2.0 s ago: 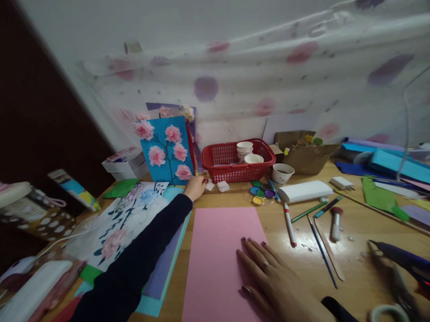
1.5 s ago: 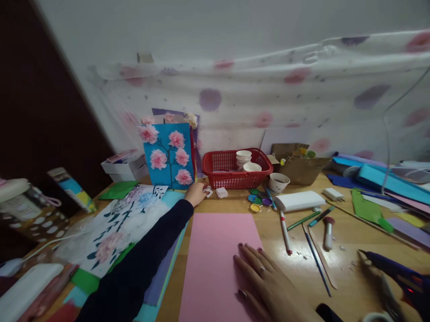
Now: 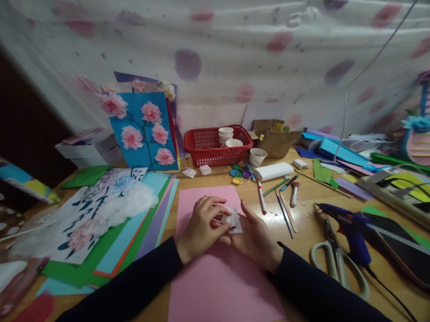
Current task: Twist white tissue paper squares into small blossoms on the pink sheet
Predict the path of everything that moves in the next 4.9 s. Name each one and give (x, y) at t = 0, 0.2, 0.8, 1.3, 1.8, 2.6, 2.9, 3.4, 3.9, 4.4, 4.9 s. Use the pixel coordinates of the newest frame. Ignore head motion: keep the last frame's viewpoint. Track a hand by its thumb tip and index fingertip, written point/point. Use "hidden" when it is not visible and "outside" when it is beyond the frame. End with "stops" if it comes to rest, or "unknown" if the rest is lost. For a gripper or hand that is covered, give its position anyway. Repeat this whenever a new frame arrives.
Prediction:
small bunch of white tissue squares: (234, 221) (233, 220) (230, 215) (224, 220) (227, 223) (227, 214) (224, 216) (229, 215) (226, 216) (228, 229) (230, 224)
left hand: (230, 223)/(230, 218) (227, 223)/(227, 223) (223, 212)/(218, 206) (222, 221)/(214, 220) (225, 228)/(215, 228) (193, 194)/(200, 190) (133, 191)/(132, 183) (226, 217)/(232, 215) (224, 218)/(219, 219) (226, 231)/(222, 232) (231, 231)/(226, 224)
right hand: (239, 199)/(219, 208) (238, 200)/(219, 205) (232, 212)/(230, 213) (230, 213)/(230, 226) (228, 222)/(231, 228) (231, 217)/(235, 222) (229, 217)/(233, 224) (234, 212)/(235, 221) (234, 213)/(232, 219) (227, 225)/(229, 233) (230, 218)/(230, 226)

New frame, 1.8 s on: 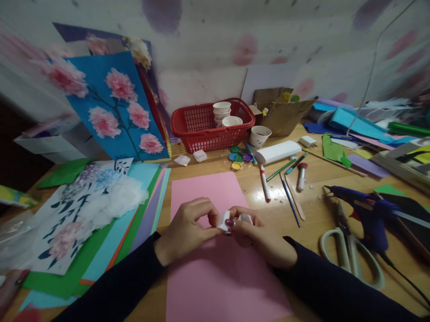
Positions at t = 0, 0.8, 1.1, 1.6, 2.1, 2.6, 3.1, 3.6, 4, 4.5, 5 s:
small bunch of white tissue squares: (226, 221) (226, 209) (222, 211) (229, 212) (225, 213) (228, 228) (230, 222) (229, 213) (229, 223) (229, 229) (229, 228)
left hand: (224, 227)/(212, 228) (184, 190)/(192, 183) (115, 190)/(113, 180) (225, 214)/(232, 211) (222, 216)/(216, 218) (225, 229)/(221, 232) (231, 232)/(225, 223) (223, 215)/(223, 216) (228, 228)/(220, 230) (227, 236)/(223, 239) (231, 239)/(223, 238)
right hand: (227, 222)/(231, 226) (231, 213)/(236, 218) (229, 213)/(233, 219) (235, 208)/(236, 217) (235, 209)/(232, 216) (227, 225)/(228, 232) (230, 216)/(230, 224) (237, 209)/(236, 216) (233, 220)/(233, 228) (229, 225)/(234, 232) (233, 225)/(235, 234)

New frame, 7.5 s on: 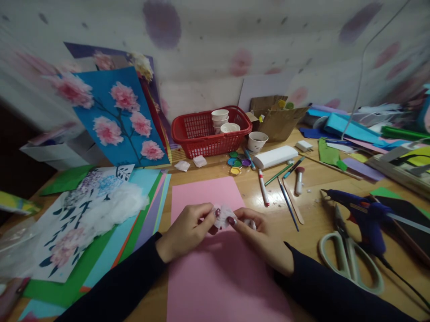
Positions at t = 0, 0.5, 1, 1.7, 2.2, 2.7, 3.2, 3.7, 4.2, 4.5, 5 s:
small bunch of white tissue squares: (224, 217) (227, 213) (226, 220) (231, 219) (234, 223) (235, 224) (234, 225) (235, 225) (233, 220) (233, 222) (235, 218)
thin white tissue piece: hidden (212, 215) (118, 204) hidden hidden hidden hidden hidden hidden hidden hidden
left hand: (222, 213)/(219, 229) (213, 205)/(213, 221) (120, 200)/(118, 206) (232, 220)/(223, 217) (232, 228)/(222, 229) (235, 233)/(225, 233) (235, 232)/(225, 237) (237, 233)/(232, 225) (233, 222)/(230, 223) (233, 226)/(230, 226) (230, 222)/(234, 214)
right hand: (230, 218)/(228, 227) (233, 213)/(233, 223) (229, 212)/(237, 230) (239, 208)/(242, 226) (236, 217)/(237, 230) (235, 222)/(236, 232) (234, 222)/(237, 232) (234, 221)/(235, 227) (236, 217)/(233, 224) (234, 218)/(234, 226) (238, 218)/(236, 224)

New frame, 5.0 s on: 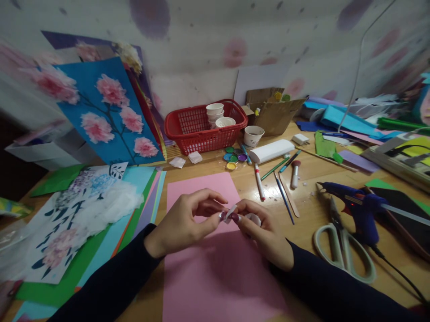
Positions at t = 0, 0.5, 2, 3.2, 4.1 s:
left hand: (224, 218)/(228, 210) (222, 213)/(228, 215) (206, 189)/(201, 184) (220, 214)/(221, 217) (222, 221)/(218, 225)

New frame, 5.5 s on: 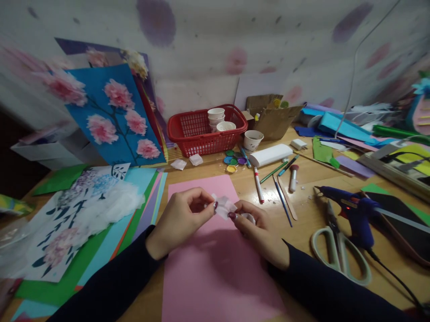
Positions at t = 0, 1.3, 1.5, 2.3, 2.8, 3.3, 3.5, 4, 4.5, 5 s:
small bunch of white tissue squares: (226, 208) (233, 225) (238, 227) (240, 226) (240, 233) (234, 224) (235, 225) (235, 226) (235, 226) (235, 215)
left hand: (215, 207)/(216, 206) (173, 190)/(176, 189) (231, 223)/(233, 221) (234, 216)/(230, 218) (237, 229)/(236, 229) (234, 215)/(234, 215) (232, 216)/(232, 219) (233, 215)/(235, 214) (232, 215)/(234, 217) (228, 203)/(225, 203)
right hand: (230, 212)/(232, 220) (234, 198)/(220, 205) (243, 192)/(223, 202) (240, 192)/(223, 200) (237, 195)/(217, 203) (237, 195)/(219, 207) (239, 193)/(220, 206) (238, 194)/(218, 205) (238, 195)/(216, 208) (234, 199)/(227, 203)

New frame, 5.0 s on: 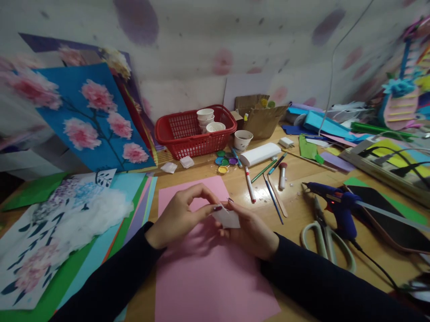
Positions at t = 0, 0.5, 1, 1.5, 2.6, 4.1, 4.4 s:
small bunch of white tissue squares: (227, 217) (220, 204) (222, 214) (218, 210) (218, 216) (220, 210) (221, 207)
left hand: (219, 206)/(217, 207) (219, 205)/(216, 197) (226, 215)/(223, 207) (220, 214)/(221, 209) (217, 220)/(216, 214) (214, 214)/(223, 207) (214, 214)/(224, 206)
right hand: (225, 201)/(218, 206) (226, 204)/(226, 215) (225, 210)/(225, 214) (225, 208)/(221, 212) (222, 214)/(220, 218) (220, 214)/(217, 212) (219, 213)/(220, 210)

